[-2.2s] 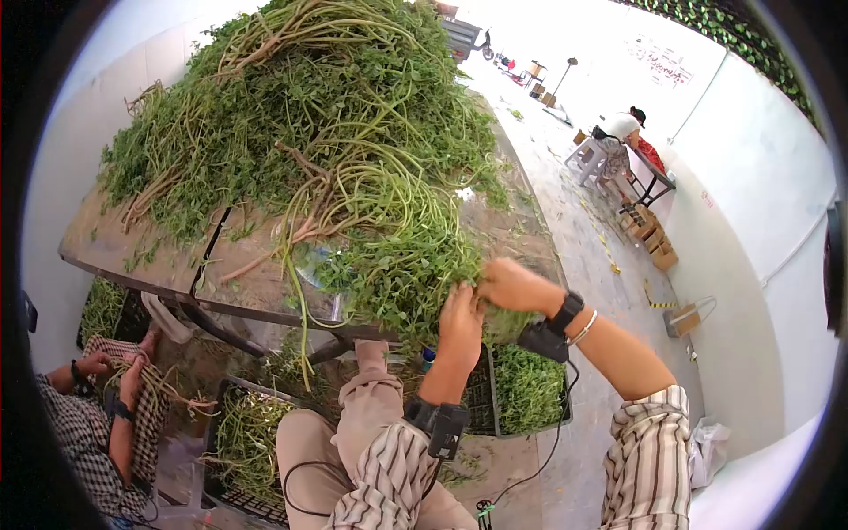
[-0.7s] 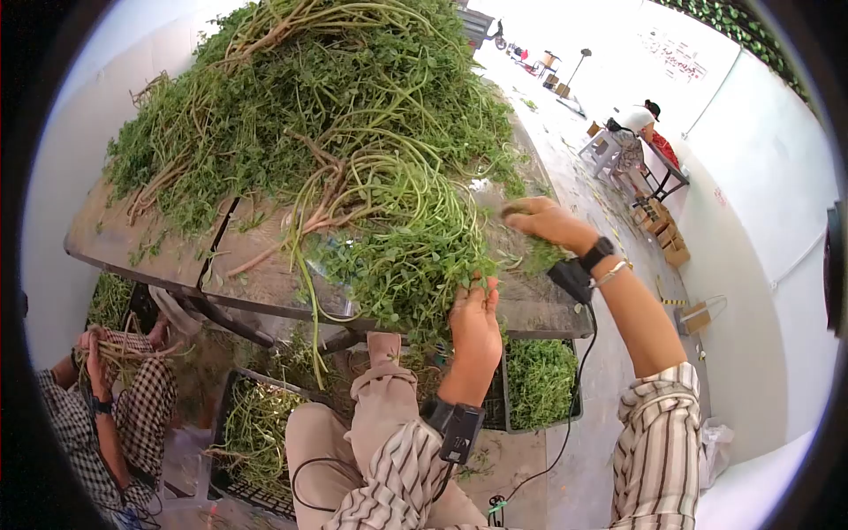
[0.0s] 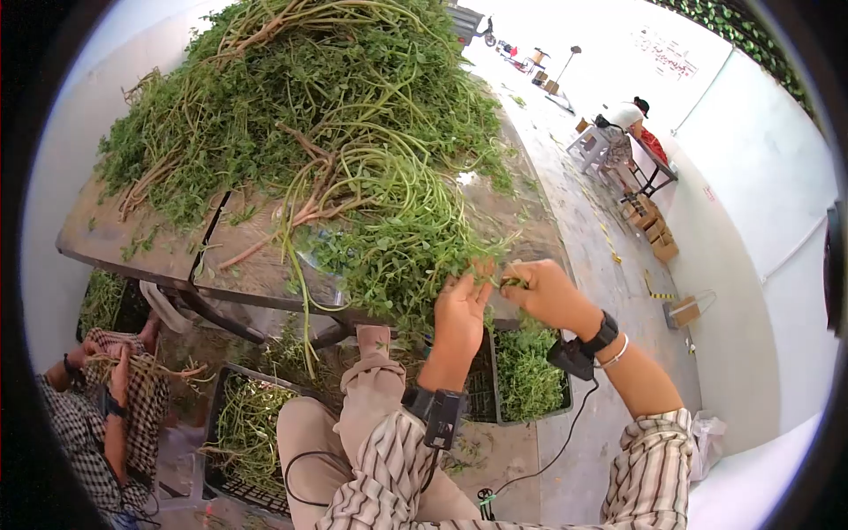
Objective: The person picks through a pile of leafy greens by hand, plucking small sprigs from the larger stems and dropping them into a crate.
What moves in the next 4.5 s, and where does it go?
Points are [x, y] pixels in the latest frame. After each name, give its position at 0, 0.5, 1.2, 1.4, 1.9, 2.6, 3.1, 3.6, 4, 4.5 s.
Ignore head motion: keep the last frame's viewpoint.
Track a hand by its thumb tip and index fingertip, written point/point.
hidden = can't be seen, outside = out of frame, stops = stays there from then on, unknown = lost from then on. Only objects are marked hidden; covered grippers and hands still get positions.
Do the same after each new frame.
handful of leafy sprigs: [519, 288] [519, 304] [575, 328] [568, 359] [559, 402] hidden hidden hidden hidden hidden
small green sprig: [488, 262] [487, 280] [525, 303] [533, 312] [528, 344] [504, 355] hidden hidden hidden hidden
left hand: [467, 273]/[466, 260] [469, 268]/[474, 261] [524, 310]/[529, 305] [532, 316]/[538, 312] [524, 342]/[529, 340] [506, 357]/[509, 356] [497, 391]/[494, 374] [494, 368]/[494, 360] [490, 366]/[490, 363] [505, 359]/[506, 357]
right hand: [509, 291]/[512, 284] [511, 306]/[510, 299] [581, 308]/[576, 308] [574, 337]/[568, 339] [558, 392]/[559, 392] [572, 379]/[579, 372] [513, 457]/[510, 456] [573, 350]/[563, 348] [469, 289]/[458, 280] [519, 263]/[515, 254]

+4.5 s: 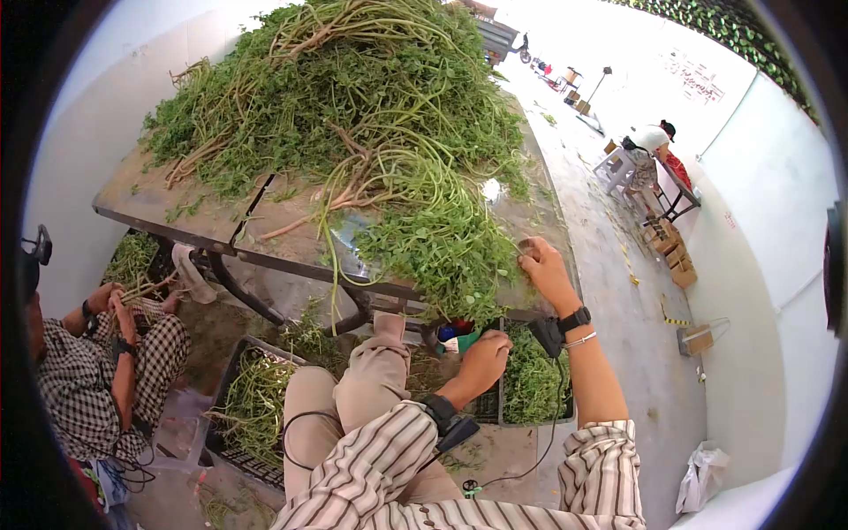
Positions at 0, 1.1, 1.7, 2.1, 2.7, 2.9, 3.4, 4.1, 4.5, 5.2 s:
leafy plant with long branching stems: [431, 228] [439, 233] [448, 226] [448, 225] [446, 227] [447, 227] [446, 228] [442, 230] stops
handful of leafy sprigs: [522, 265] hidden [535, 243] [543, 253] [545, 263] [546, 261] [544, 262] [532, 271] [541, 274] [540, 271]
right hand: [525, 257]/[522, 250] [509, 238]/[502, 230] [538, 233]/[537, 226] [543, 244]/[542, 237] [546, 246]/[540, 244] [546, 240]/[537, 237] [544, 240]/[535, 238] [522, 243]/[522, 261] [529, 253]/[529, 255] [540, 240]/[535, 235]

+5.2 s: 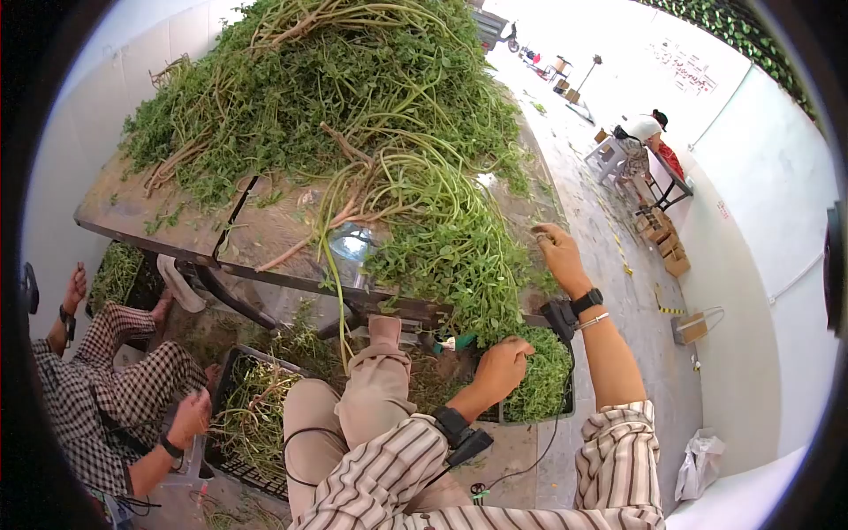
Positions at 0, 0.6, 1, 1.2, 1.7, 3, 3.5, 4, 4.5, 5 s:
leafy plant with long branching stems: [437, 231] [445, 227] [442, 227] [443, 227] [445, 232] [452, 227] [447, 231] [454, 227] stops
handful of leafy sprigs: [545, 272] [532, 321] [529, 322] [529, 323] hidden [530, 321] [530, 324] [530, 319] [547, 317] [525, 309]
shiny smartphone: [350, 249] [350, 249] [357, 250] [352, 251] hidden [481, 279] stops
left hand: [520, 354]/[528, 352] [511, 367]/[523, 360] [371, 288]/[380, 247] [341, 278]/[344, 242] [422, 249]/[412, 227] [385, 266]/[386, 232] [378, 236]/[388, 218] [455, 233]/[514, 217] [445, 246]/[499, 225] [454, 251]/[497, 221]
right hand: [544, 240]/[539, 234] [521, 288]/[518, 292] [522, 285]/[521, 280] [522, 286]/[520, 282] unknown

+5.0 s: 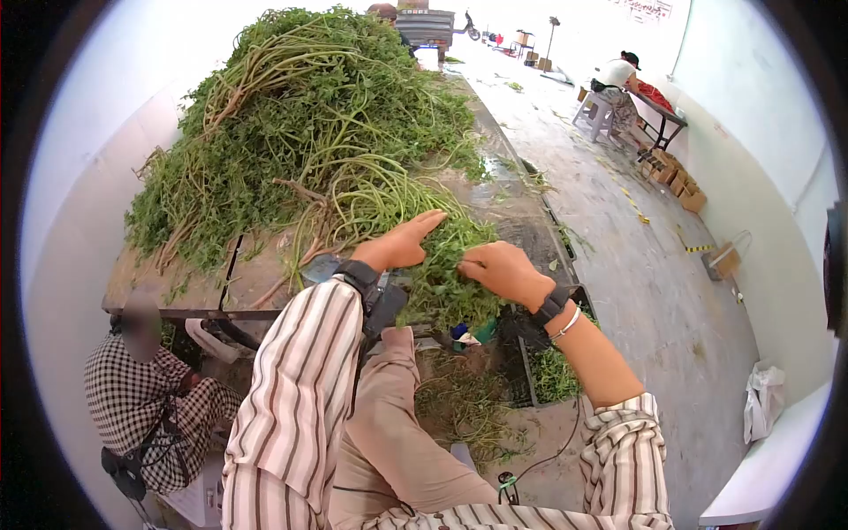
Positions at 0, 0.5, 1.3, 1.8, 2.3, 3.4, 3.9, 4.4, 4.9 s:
handful of leafy sprigs: [488, 291] [518, 253] [478, 226] [483, 222] [489, 219] [504, 220] [490, 230] [511, 214] [511, 231]
left hand: [414, 253]/[448, 213] [420, 261]/[449, 217] [417, 264]/[445, 217] [416, 270]/[450, 216] stops
right hand: [463, 266]/[474, 270] [488, 218]/[491, 227] [462, 211]/[469, 208] [463, 207]/[468, 212] [475, 195]/[480, 202] [494, 188]/[497, 194] [464, 211]/[477, 220] [490, 192]/[499, 191] [495, 216]/[504, 213]

